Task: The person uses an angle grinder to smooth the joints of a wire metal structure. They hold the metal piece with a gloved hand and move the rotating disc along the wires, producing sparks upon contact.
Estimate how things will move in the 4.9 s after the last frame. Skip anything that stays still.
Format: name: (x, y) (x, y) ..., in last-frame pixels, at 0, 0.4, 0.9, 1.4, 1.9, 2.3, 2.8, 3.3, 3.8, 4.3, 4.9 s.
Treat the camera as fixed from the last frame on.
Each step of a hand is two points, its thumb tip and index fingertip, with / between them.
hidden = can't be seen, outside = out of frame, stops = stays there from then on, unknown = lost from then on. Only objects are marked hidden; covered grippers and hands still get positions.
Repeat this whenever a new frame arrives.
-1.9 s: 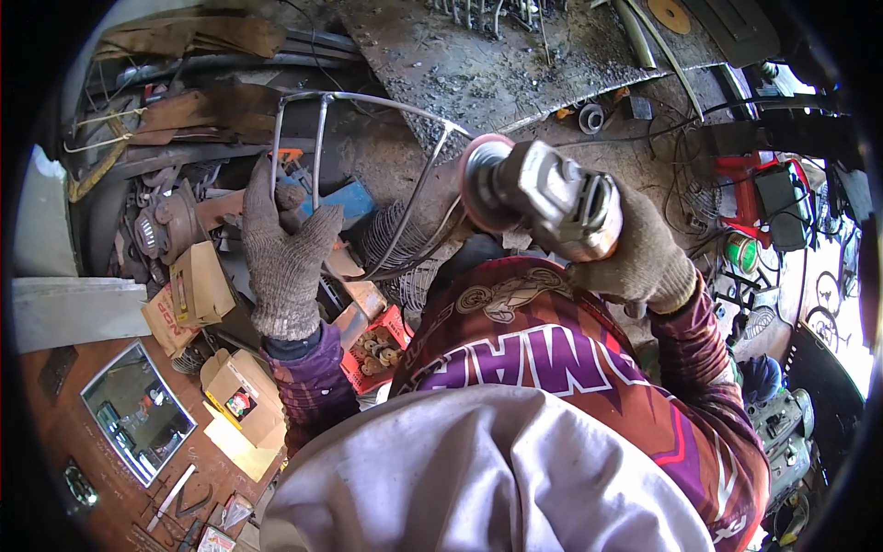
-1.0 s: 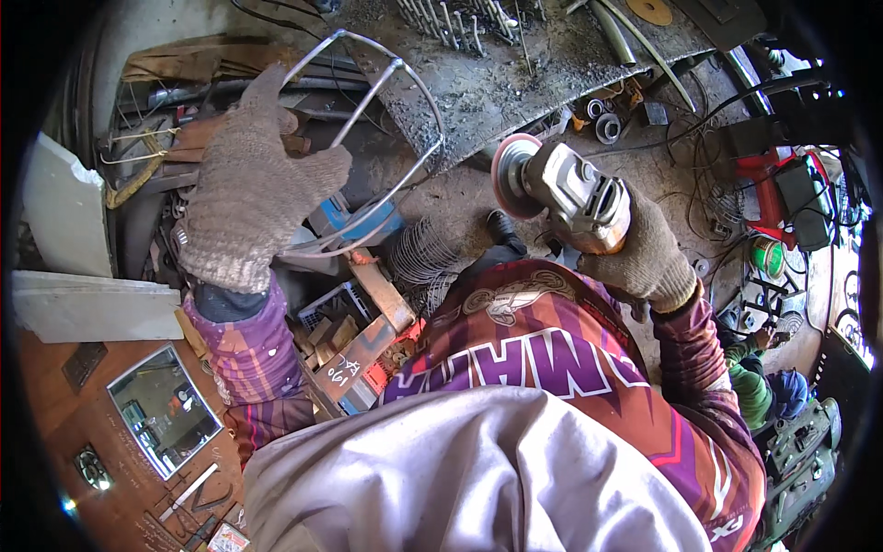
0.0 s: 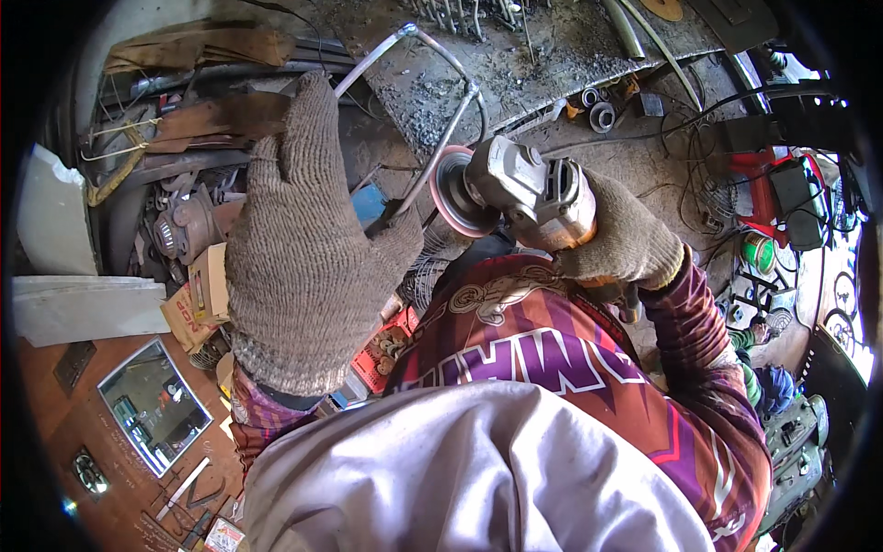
angle grinder: (527, 193) (544, 194) (541, 192) (549, 177) (596, 164) (600, 163) (615, 161) (624, 154) (627, 148) (631, 153) (642, 158)
welded wire frame: (425, 124) (389, 133) (387, 134) (390, 160) (336, 191) (299, 172) (267, 121) (388, 126) (389, 122) (391, 125) (354, 98)
left hand: (386, 208)/(319, 82) (359, 203)/(282, 90) (348, 195)/(286, 86) (359, 203)/(306, 110) (283, 230)/(238, 157) (235, 220)/(195, 151) (228, 213)/(128, 160) (344, 179)/(314, 154) (325, 165)/(280, 148) (320, 159)/(273, 131) (247, 116)/(255, 75)
right hand: (558, 270)/(530, 181) (572, 273)/(544, 186) (565, 268)/(549, 183) (564, 254)/(565, 162) (592, 241)/(596, 170) (598, 238)/(600, 168) (612, 231)/(614, 163) (620, 224)/(623, 156) (625, 219)/(627, 155) (626, 223)/(628, 161) (637, 226)/(637, 166)

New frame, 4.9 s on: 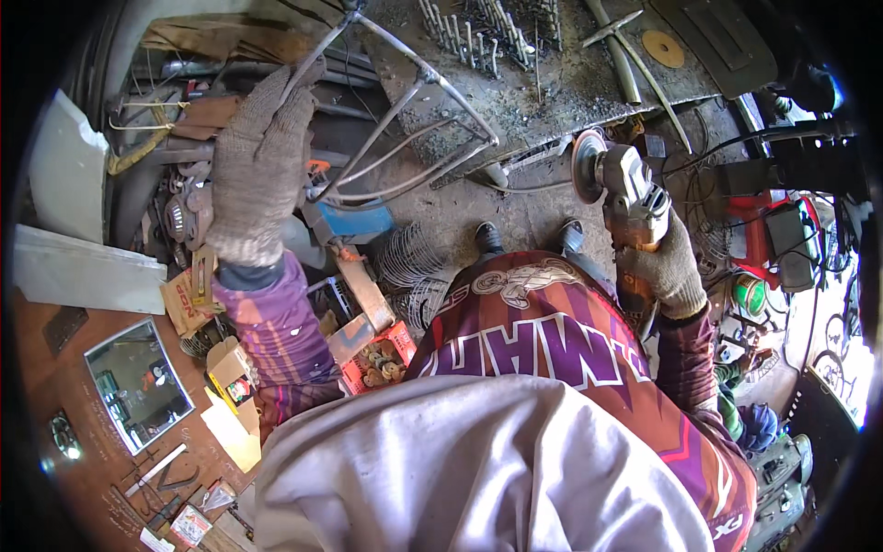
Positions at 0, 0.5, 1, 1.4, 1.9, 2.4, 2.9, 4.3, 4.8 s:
angle grinder: (632, 193) (634, 201) (627, 199) (628, 192) (617, 200) (555, 225) (545, 218) (549, 209) (554, 211)
welded wire frame: (389, 117) (366, 115) (361, 117) (358, 124) (444, 189) (448, 183) (463, 178) (470, 170) (471, 172)
left hand: (294, 116)/(307, 81) (291, 60)/(288, 34) (315, 130)/(301, 74) (287, 138)/(279, 84) (404, 214)/(385, 137) (415, 207)/(399, 145) (428, 197)/(418, 139) (438, 190)/(421, 140) (449, 191)/(423, 144)
right hand: (623, 254)/(628, 200) (622, 264)/(628, 210) (620, 261)/(624, 205) (620, 258)/(621, 204) (618, 261)/(618, 202) (562, 278)/(574, 212) (544, 273)/(571, 209) (541, 269)/(576, 206) (548, 271)/(579, 209)

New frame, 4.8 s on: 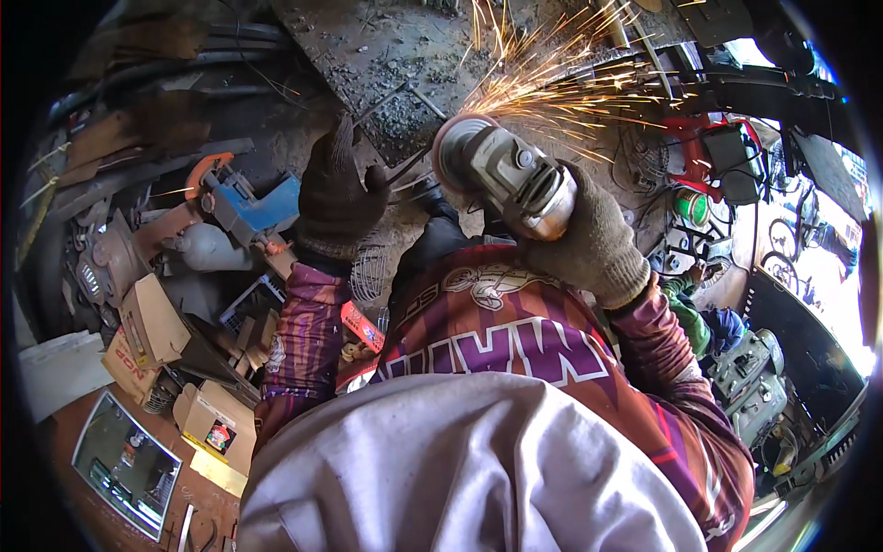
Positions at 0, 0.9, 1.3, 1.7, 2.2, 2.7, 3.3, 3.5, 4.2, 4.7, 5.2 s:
angle grinder: (516, 174) (516, 181) (506, 181) (504, 178) (507, 190) (508, 180) stops
left hand: (378, 164)/(339, 114) (367, 167)/(337, 111) (375, 164)/(337, 112) (370, 171)/(342, 111) (363, 179)/(341, 109) stops

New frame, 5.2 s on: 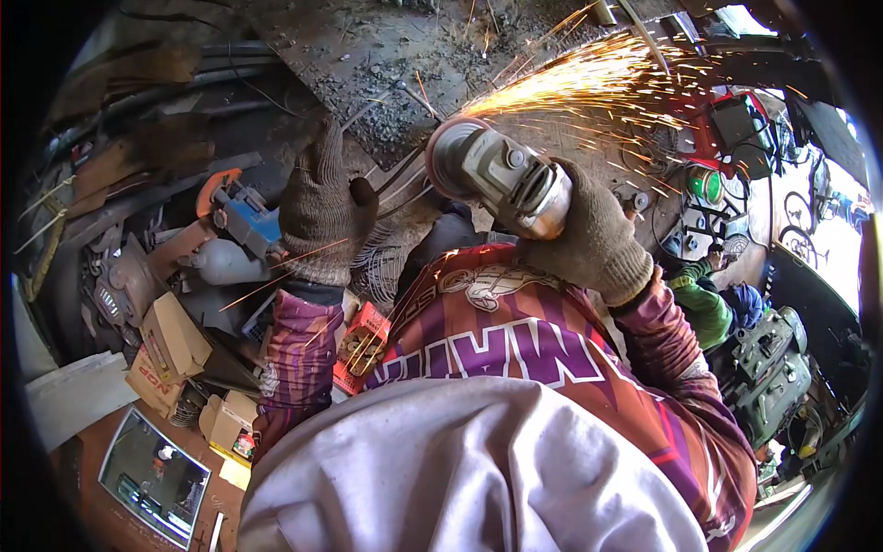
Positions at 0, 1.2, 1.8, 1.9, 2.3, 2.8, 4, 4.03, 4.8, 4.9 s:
angle grinder: (508, 174) (505, 172) (512, 172) (510, 168) (518, 173) (525, 187) (520, 187) (518, 187) (504, 183) (517, 190)
left hand: (356, 182)/(329, 119) (356, 178)/(329, 121) (358, 177)/(331, 120) (358, 177)/(331, 120) (360, 178)/(333, 118) (360, 180)/(333, 115) (373, 198)/(337, 115) (371, 201)/(336, 117) (372, 188)/(352, 125) (367, 187)/(344, 123)
right hand: (520, 248)/(538, 165) (515, 252)/(535, 164) (519, 250)/(543, 161) (520, 248)/(542, 162) (523, 243)/(548, 162) (527, 251)/(551, 179) (522, 261)/(544, 177) (521, 261)/(543, 175) (518, 262)/(527, 178) (527, 266)/(539, 184)

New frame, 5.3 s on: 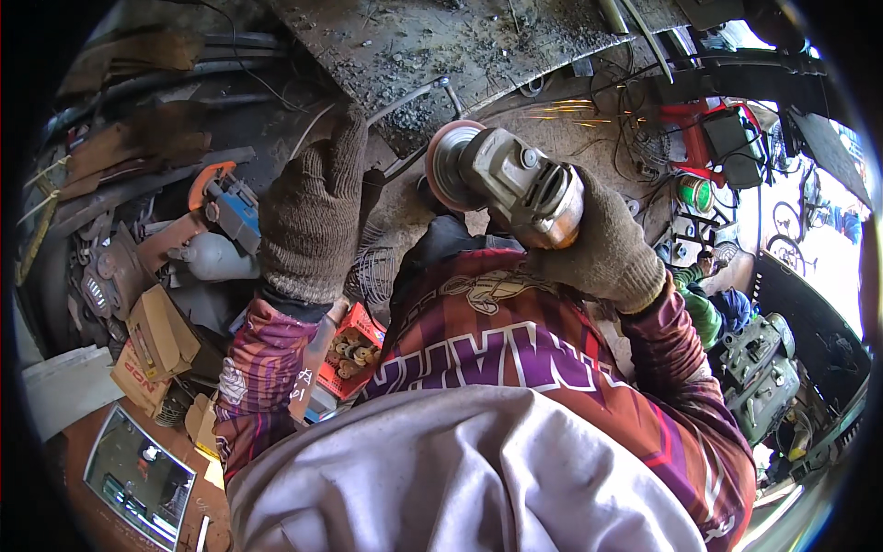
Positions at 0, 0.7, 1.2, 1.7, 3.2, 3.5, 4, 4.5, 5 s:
angle grinder: (517, 179) (500, 180) (502, 176) (500, 183) (500, 174) (495, 174) (496, 175) (511, 175) (503, 168)
left hand: (364, 175)/(352, 108) (366, 171)/(352, 109) (364, 172)/(354, 110) (364, 171)/(353, 111) (355, 173)/(370, 109) (349, 168)/(376, 107) (362, 167)/(375, 102) (350, 165)/(361, 98) (380, 170)/(347, 100)
right hand: (526, 261)/(538, 166) (518, 254)/(520, 176) (519, 247)/(522, 166) (517, 255)/(523, 174) (519, 252)/(522, 171) (512, 251)/(514, 167) (517, 248)/(516, 173) (524, 259)/(532, 174) (518, 247)/(522, 161)

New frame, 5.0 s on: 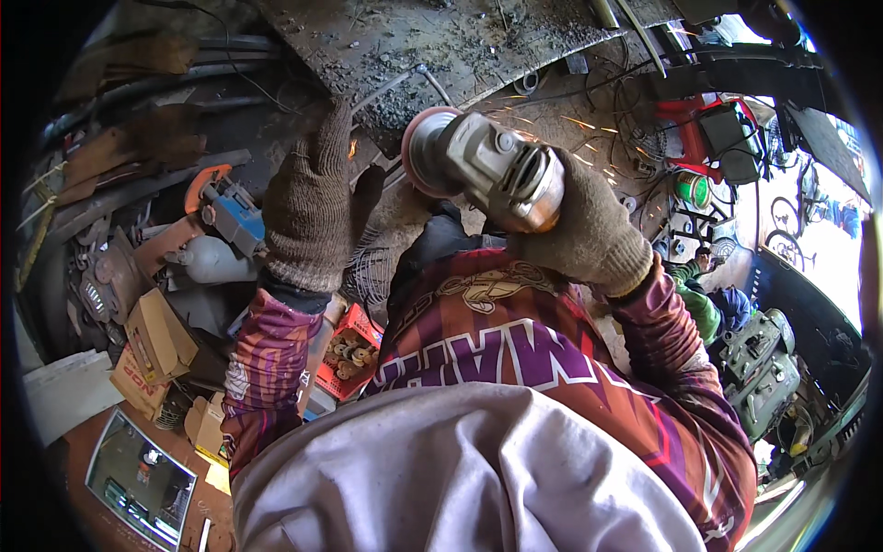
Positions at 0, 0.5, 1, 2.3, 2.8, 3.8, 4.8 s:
left hand: (373, 169)/(338, 99) (347, 167)/(352, 93) (368, 172)/(344, 96) (343, 157)/(361, 51) (340, 162)/(356, 52) (339, 157)/(362, 50) (353, 137)/(376, 37)
right hand: (513, 243)/(516, 157) (511, 237)/(526, 148) (518, 244)/(519, 158) (534, 236)/(534, 150) (538, 235)/(524, 152) (530, 232)/(522, 149) (537, 233)/(535, 144)

